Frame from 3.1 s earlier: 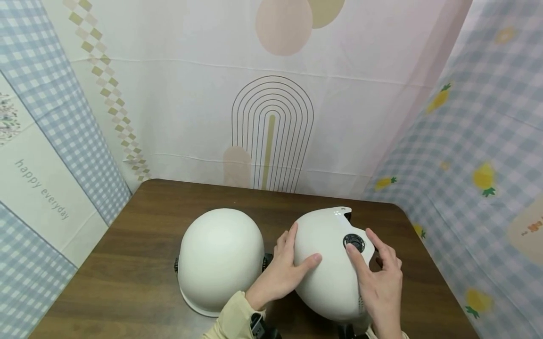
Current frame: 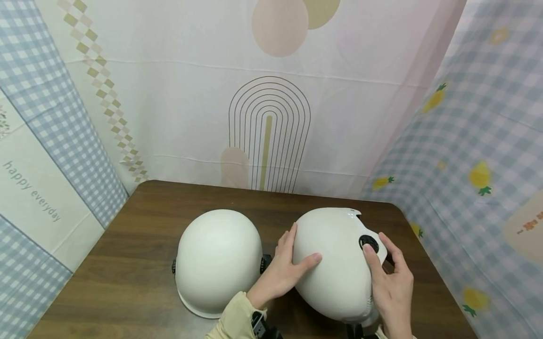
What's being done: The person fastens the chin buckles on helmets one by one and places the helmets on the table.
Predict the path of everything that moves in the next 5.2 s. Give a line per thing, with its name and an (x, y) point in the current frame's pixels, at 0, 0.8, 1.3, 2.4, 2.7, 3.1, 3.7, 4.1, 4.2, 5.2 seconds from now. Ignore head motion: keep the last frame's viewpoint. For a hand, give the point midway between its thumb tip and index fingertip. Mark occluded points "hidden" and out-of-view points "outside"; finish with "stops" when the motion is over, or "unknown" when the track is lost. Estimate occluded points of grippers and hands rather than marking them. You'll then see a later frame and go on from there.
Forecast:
right hand: (376, 238) (380, 238) (383, 238) (386, 239) (387, 240) (386, 240) (386, 242) (388, 244) stops

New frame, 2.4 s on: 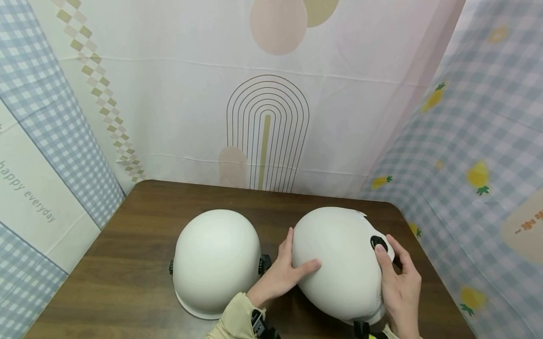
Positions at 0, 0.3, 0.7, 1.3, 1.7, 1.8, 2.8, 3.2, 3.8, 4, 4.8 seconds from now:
right hand: (385, 239) (385, 240) (385, 240) (385, 242) (386, 244) (387, 244) (388, 248) (390, 250) (387, 254) (387, 255) (384, 260)

